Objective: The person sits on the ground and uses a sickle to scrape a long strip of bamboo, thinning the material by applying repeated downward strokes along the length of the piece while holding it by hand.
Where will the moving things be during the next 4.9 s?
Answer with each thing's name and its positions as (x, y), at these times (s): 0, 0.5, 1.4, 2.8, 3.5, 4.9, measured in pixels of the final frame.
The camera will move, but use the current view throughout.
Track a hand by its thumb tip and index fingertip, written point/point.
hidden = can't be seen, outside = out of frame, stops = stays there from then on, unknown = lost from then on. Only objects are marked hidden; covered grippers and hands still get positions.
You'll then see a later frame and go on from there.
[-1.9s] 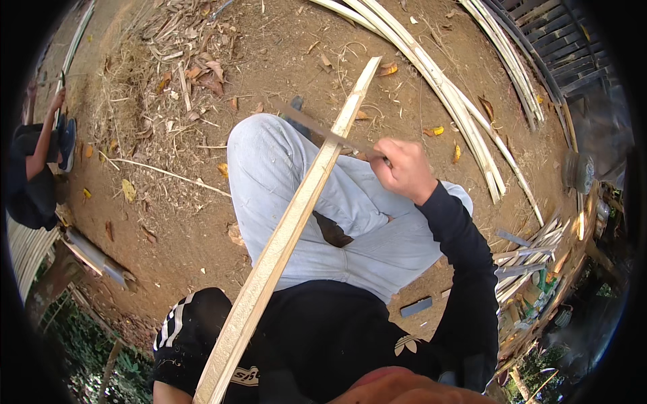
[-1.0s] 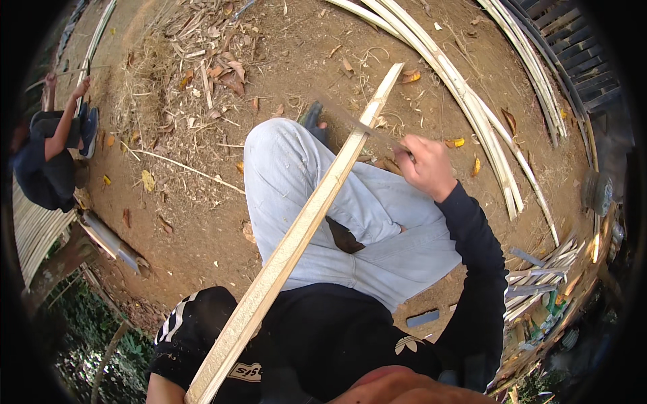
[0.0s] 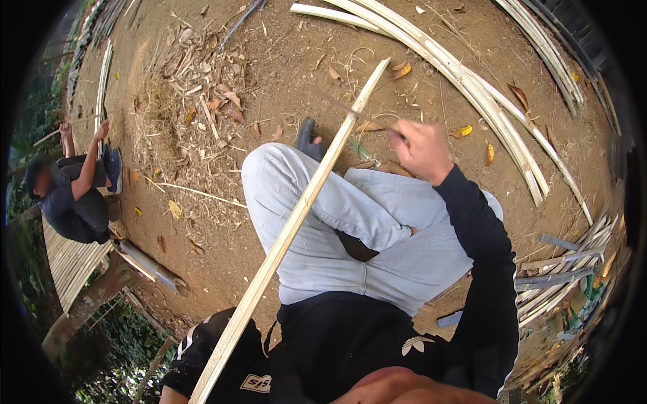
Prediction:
long bamboo strip: (284, 237) (284, 238) (283, 233) hidden hidden (283, 341)
sickle with wooden handle: (376, 125) (359, 164) (354, 188) (394, 114) (396, 136) (390, 145)
right hand: (391, 139)/(396, 137) (376, 168)/(381, 165) (375, 180)/(382, 179) (401, 133)/(409, 135) (393, 150)/(403, 155) (395, 159)/(403, 164)

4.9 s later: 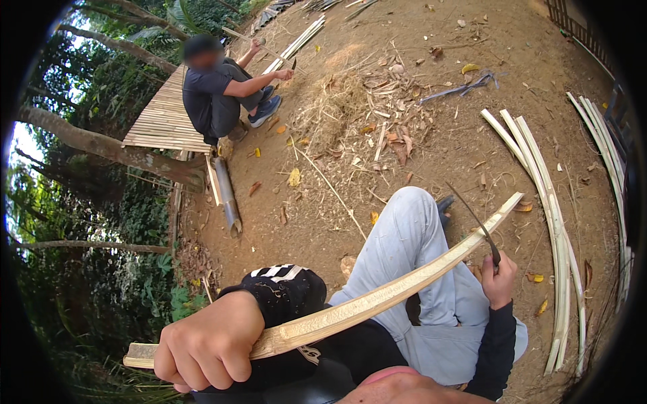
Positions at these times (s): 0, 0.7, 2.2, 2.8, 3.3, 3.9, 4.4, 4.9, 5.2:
long bamboo strip: (389, 293) (339, 182) (583, 289) (596, 290) (565, 219) (542, 156) (522, 205) (494, 245) (554, 266)
sickle with wooden handle: (491, 245) (501, 240) (521, 291) (516, 289) (484, 265) (476, 258) (486, 270) (472, 277) (486, 279)
left hand: (190, 389)/(188, 362) (187, 197)/(219, 162) unknown
right hand: (489, 256)/(490, 263) (498, 248)/(501, 251) (495, 292)/(516, 279) (494, 288)/(504, 282) (465, 271)/(477, 266) (460, 268)/(473, 263) (463, 276)/(468, 279) (457, 276)/(461, 283) (472, 276)/(475, 281)

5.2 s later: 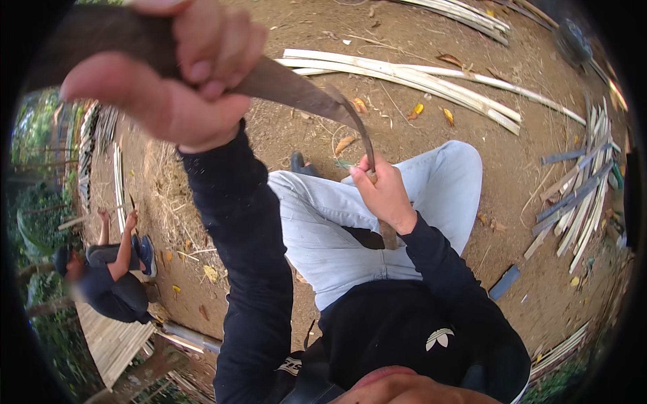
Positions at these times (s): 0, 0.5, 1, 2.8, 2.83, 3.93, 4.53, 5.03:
long bamboo strip: (258, 77) hidden hidden (279, 54) (271, 58) (300, 13) (318, 85) (312, 89)
sickle with wooden handle: (370, 159) (408, 205) (369, 184) (379, 175) (375, 178) (370, 137) (356, 158) (346, 161)
right hand: (358, 171)/(367, 170) (380, 151)/(399, 128) (341, 63)/(351, 25) (338, 135)/(354, 102) (350, 147)/(368, 121) (356, 162)/(356, 151) (344, 185)/(356, 171) (337, 186)/(348, 168)

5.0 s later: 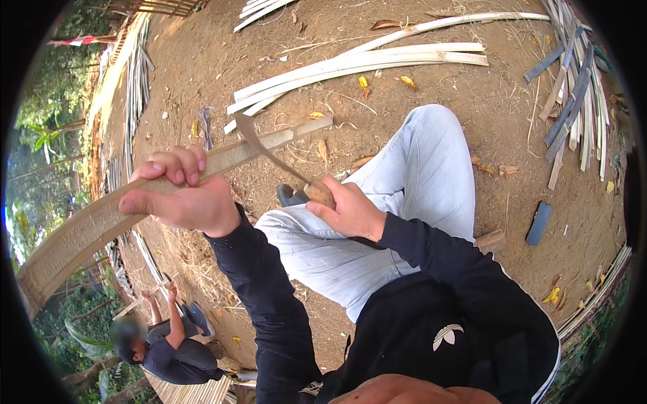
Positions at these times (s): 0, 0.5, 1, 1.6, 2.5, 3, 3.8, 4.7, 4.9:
long bamboo strip: (212, 162) (208, 165) (205, 186) (207, 197) (205, 209) (204, 206) (119, 237) (149, 119) (152, 121)
sickle with wooden handle: (308, 184) (312, 179) (304, 182) (304, 195) (313, 178) (313, 180) (324, 174) (354, 157) (356, 159)
left hand: (117, 226)/(160, 169) (118, 226)/(159, 169) (130, 252)/(161, 194) (139, 262)/(167, 209) (145, 272)/(164, 223) (143, 269)/(163, 224) (142, 230)/(174, 194) (150, 139)/(190, 120) (152, 137)/(194, 123)
right hand: (308, 211)/(316, 188) (309, 205)/(317, 190) (305, 205)/(310, 191) (305, 214)/(311, 194) (314, 200)/(327, 185) (313, 200)/(324, 186) (319, 191)/(325, 183) (344, 159)/(347, 161) (343, 161)/(348, 162)

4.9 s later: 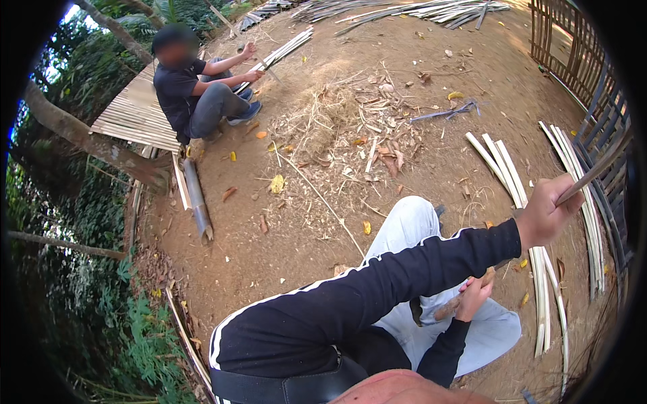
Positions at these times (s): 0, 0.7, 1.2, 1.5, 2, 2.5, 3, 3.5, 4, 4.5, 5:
long bamboo strip: (581, 182) (554, 149) (557, 133) (595, 159) (554, 158) (539, 170) (579, 179) (516, 155) (451, 219) (422, 246) (479, 148)
sickle with wooden handle: (485, 279) (488, 266) (500, 262) (512, 274) (501, 304) (493, 299) (499, 295) (527, 296) (524, 274) (517, 273) (502, 286)
left hand: (584, 198)/(568, 204) (553, 169)/(551, 191) (558, 155)/(553, 184) (591, 174)/(578, 201) (552, 161)/(558, 201) (518, 141)/(555, 176) (574, 138)/(586, 181) (490, 134)/(524, 144) (467, 235)/(494, 220) (450, 206)/(475, 246) (514, 147)/(530, 212)
right hand: (484, 269)/(480, 272) (479, 264)/(479, 265) (491, 265)/(490, 270) (502, 276)/(500, 280) (491, 306)/(492, 305) (492, 301)/(481, 301) (497, 295)/(489, 292) (522, 293)/(519, 289) (534, 259)/(530, 258) (519, 259)/(513, 260) (510, 288)/(492, 287)

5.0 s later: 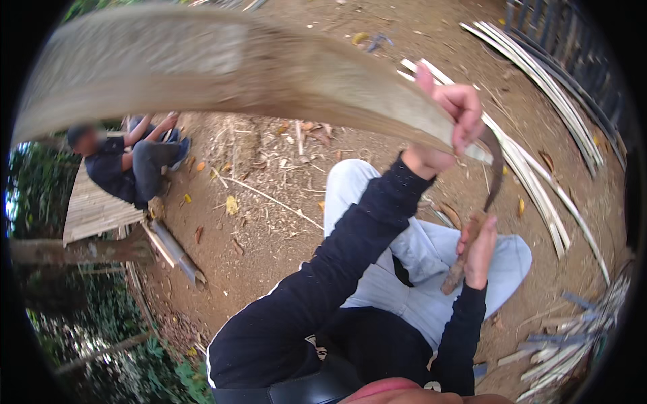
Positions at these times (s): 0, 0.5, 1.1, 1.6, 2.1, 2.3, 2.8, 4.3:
long bamboo strip: (354, 89) (428, 127) (399, 134) (399, 175) (419, 141) (486, 72) (564, 121) (516, 148)
sickle with wooden handle: (483, 214) (476, 194) (482, 202) (459, 243) (469, 243) (481, 205) (501, 189) (474, 208)
left hand: (401, 63)/(463, 129) (401, 52)/(446, 116) (382, 66)/(434, 127) (372, 101)/(413, 174) (404, 62)/(431, 135) outside/(509, 73) unknown
right hand: (492, 214)/(473, 219) (477, 197)/(465, 213) (484, 206)/(471, 224) (469, 244)/(453, 258) (476, 244)/(460, 259) (484, 208)/(465, 219) (507, 192)/(486, 190) (475, 208)/(459, 221)

